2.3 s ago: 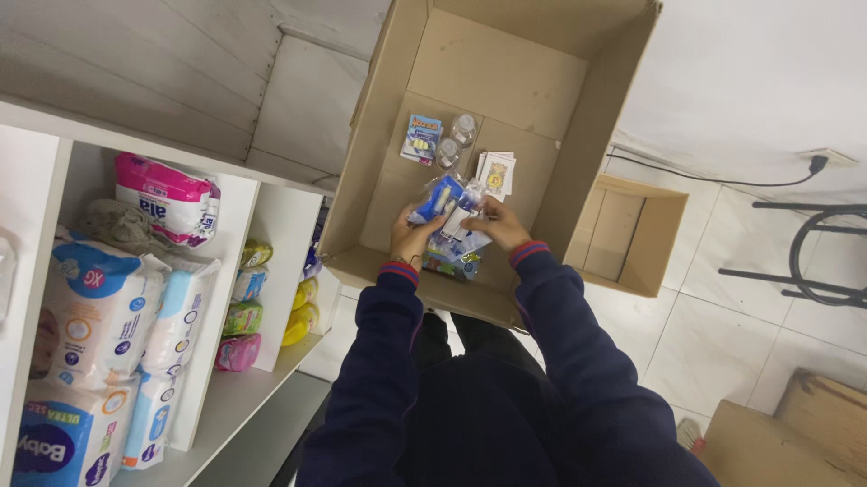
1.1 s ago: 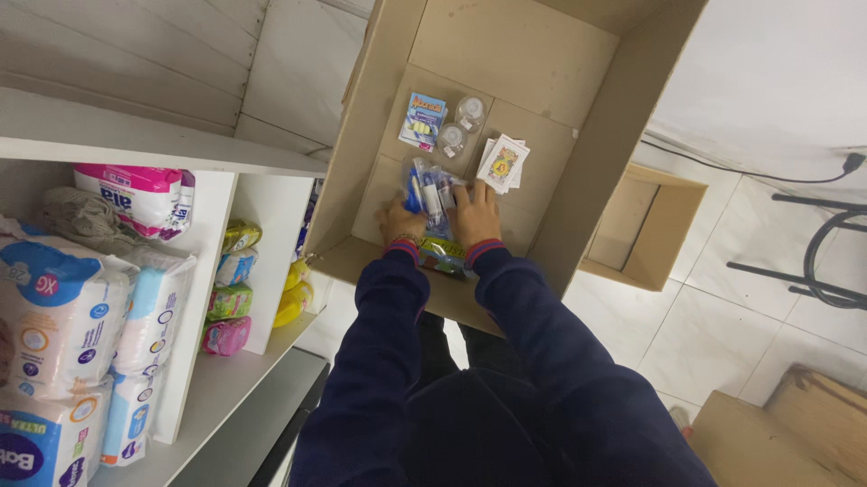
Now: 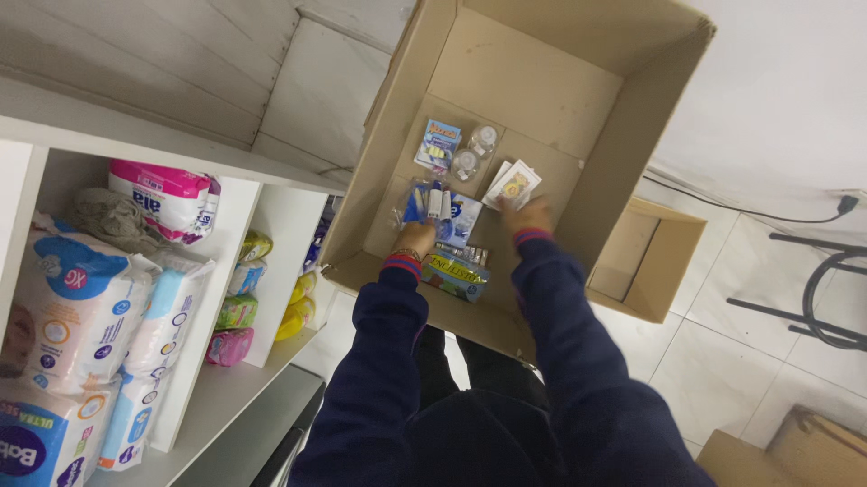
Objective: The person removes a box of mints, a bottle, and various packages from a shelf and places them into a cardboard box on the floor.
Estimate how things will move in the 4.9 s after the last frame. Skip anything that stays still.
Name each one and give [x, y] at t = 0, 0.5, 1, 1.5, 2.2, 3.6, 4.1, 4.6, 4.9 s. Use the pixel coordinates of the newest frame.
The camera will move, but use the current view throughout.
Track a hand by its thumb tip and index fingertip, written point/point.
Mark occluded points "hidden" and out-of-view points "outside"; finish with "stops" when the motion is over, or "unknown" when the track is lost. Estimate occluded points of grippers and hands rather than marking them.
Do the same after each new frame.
left hand: [438, 217]/[427, 231] [434, 230]/[434, 236] [433, 233]/[435, 237] [381, 211]/[404, 226] unknown
right hand: [501, 198]/[533, 201] [486, 195]/[524, 182] [503, 188]/[537, 196] [380, 198]/[410, 238] unknown

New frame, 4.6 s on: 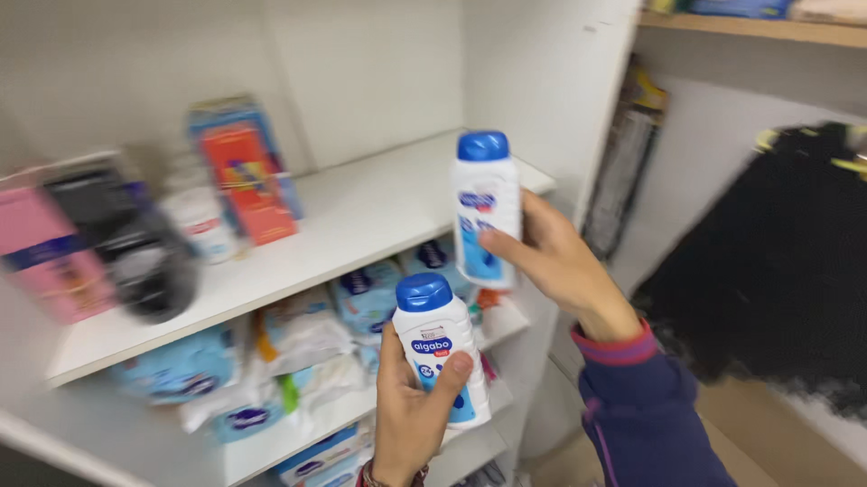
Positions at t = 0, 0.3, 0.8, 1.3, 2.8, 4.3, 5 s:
white talc bottle with blue cap: [440, 352] [588, 380] outside outside outside hidden hidden
white talc bottle with blue cap: [485, 210] [680, 373] outside outside outside hidden hidden
red and blue perfume boxes: [248, 176] [248, 176] [248, 176] [248, 176] [248, 176] [248, 176] [264, 186]
left hand: [463, 353]/[433, 315] [589, 386]/[579, 342] outside outside outside [353, 307]/[343, 301] [314, 306]/[306, 305]
right hand: [483, 236]/[480, 192] [668, 394]/[663, 362] outside outside outside [323, 245]/[323, 212] [239, 221]/[276, 170]

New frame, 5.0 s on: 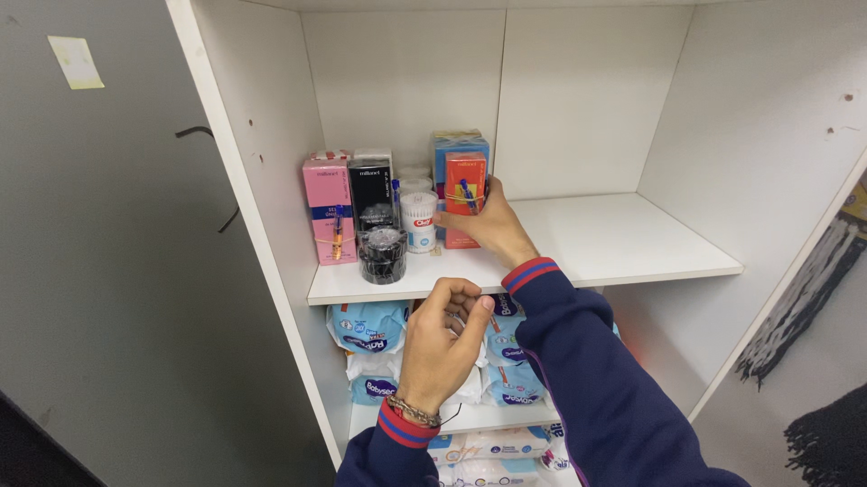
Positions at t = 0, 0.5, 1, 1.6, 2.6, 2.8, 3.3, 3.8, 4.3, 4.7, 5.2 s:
red and blue perfume boxes: [463, 192] [483, 194] [535, 204] [559, 213] outside outside outside outside outside outside outside
yellow perfume box: [455, 137] [455, 137] [443, 149] [498, 199] outside outside outside outside outside outside hidden
left hand: [488, 301]/[479, 298] [479, 248]/[467, 239] [460, 177]/[461, 127] [489, 215]/[483, 189] outside outside outside outside outside outside outside
right hand: [434, 215]/[467, 182] [448, 218]/[496, 177] [498, 227]/[543, 185] [520, 239]/[557, 194] outside outside outside outside outside outside outside

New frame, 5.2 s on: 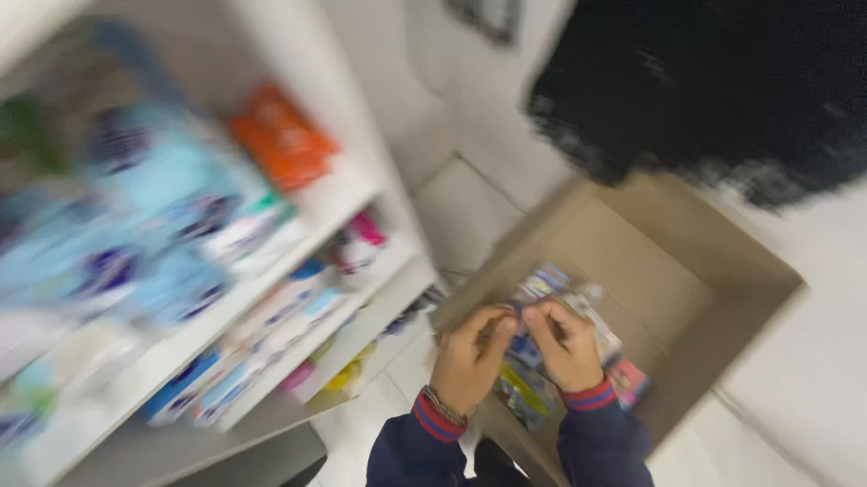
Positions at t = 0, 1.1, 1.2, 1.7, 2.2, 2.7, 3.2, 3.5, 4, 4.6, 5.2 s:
black round plastic-wrapped pack: outside outside outside outside [162, 365] [451, 361] [553, 416] [532, 423] [546, 423] hidden hidden
left hand: [510, 323]/[515, 317] outside outside outside [90, 460]/outside [445, 398]/[431, 306] [532, 426]/[535, 379] [522, 426]/[525, 396] [506, 414]/[514, 398] [133, 368]/[171, 398] outside
right hand: [528, 312]/[528, 331] outside outside outside [92, 437]/[77, 370] [441, 394]/[448, 317] [539, 389]/[563, 392] [536, 425]/[542, 428] [548, 407]/[545, 395] [185, 329]/[224, 366] outside

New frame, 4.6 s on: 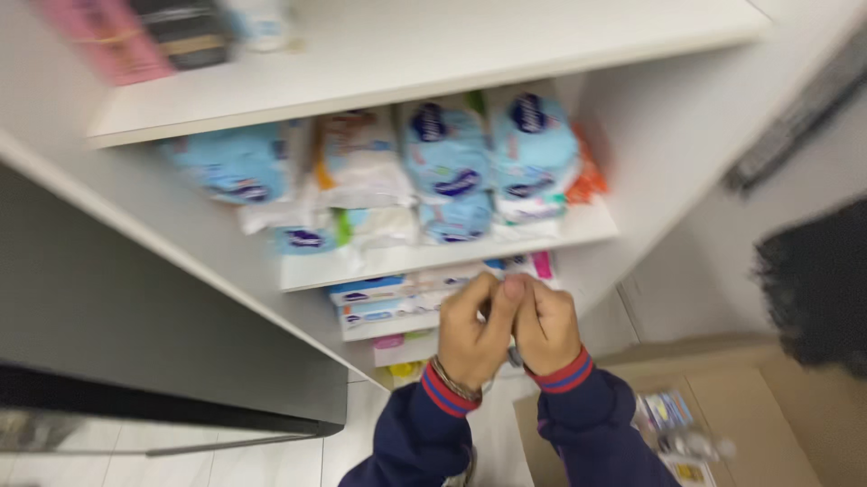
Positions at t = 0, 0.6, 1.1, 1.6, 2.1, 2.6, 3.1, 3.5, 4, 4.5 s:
tub of cotton swabs: [261, 23] [261, 23] [269, 16] [295, 40] [340, 98] [326, 129] [328, 130] [367, 147] [590, 332] outside
black perfume box: [183, 30] [183, 30] [183, 30] outside [185, 21] [218, 16] [261, 32] [318, 34] [616, 230] [744, 483]
pink perfume box with blue band: [111, 38] [111, 38] [111, 38] [111, 38] [111, 38] [111, 38] outside [153, 64] [408, 207] [611, 363]
left hand: [515, 285]/[504, 317] [293, 110]/[294, 83] [259, 100]/[252, 79] outside [249, 24]/outside outside outside [216, 51]/outside [399, 224]/[283, 141] [621, 301]/[642, 342]
right hand: [521, 278]/[516, 317] [310, 60]/[294, 42] [259, 39]/outside [282, 53]/outside [288, 34]/[297, 23] [245, 72]/[240, 22] [225, 45]/[260, 29] [296, 50]/[319, 40] [583, 265]/[588, 237] outside

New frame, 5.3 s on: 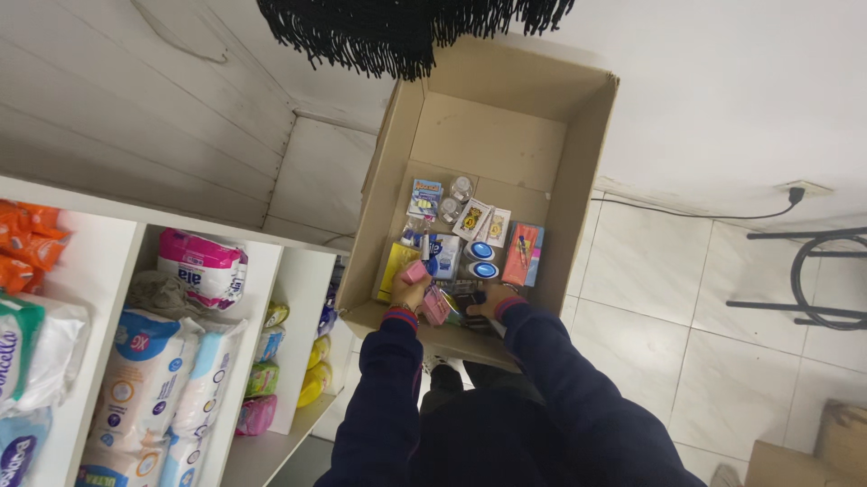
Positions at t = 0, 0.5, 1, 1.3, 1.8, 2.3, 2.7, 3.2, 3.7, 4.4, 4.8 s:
pink perfume box with blue band: [424, 291] [416, 291] [406, 314] stops
left hand: [438, 272]/[422, 259] [420, 278]/[394, 278] [373, 288]/[386, 285] [149, 421]/[199, 450] unknown
right hand: [463, 312]/[477, 292] [480, 306]/[490, 301] [373, 279]/[405, 311] [208, 356]/[240, 376] unknown

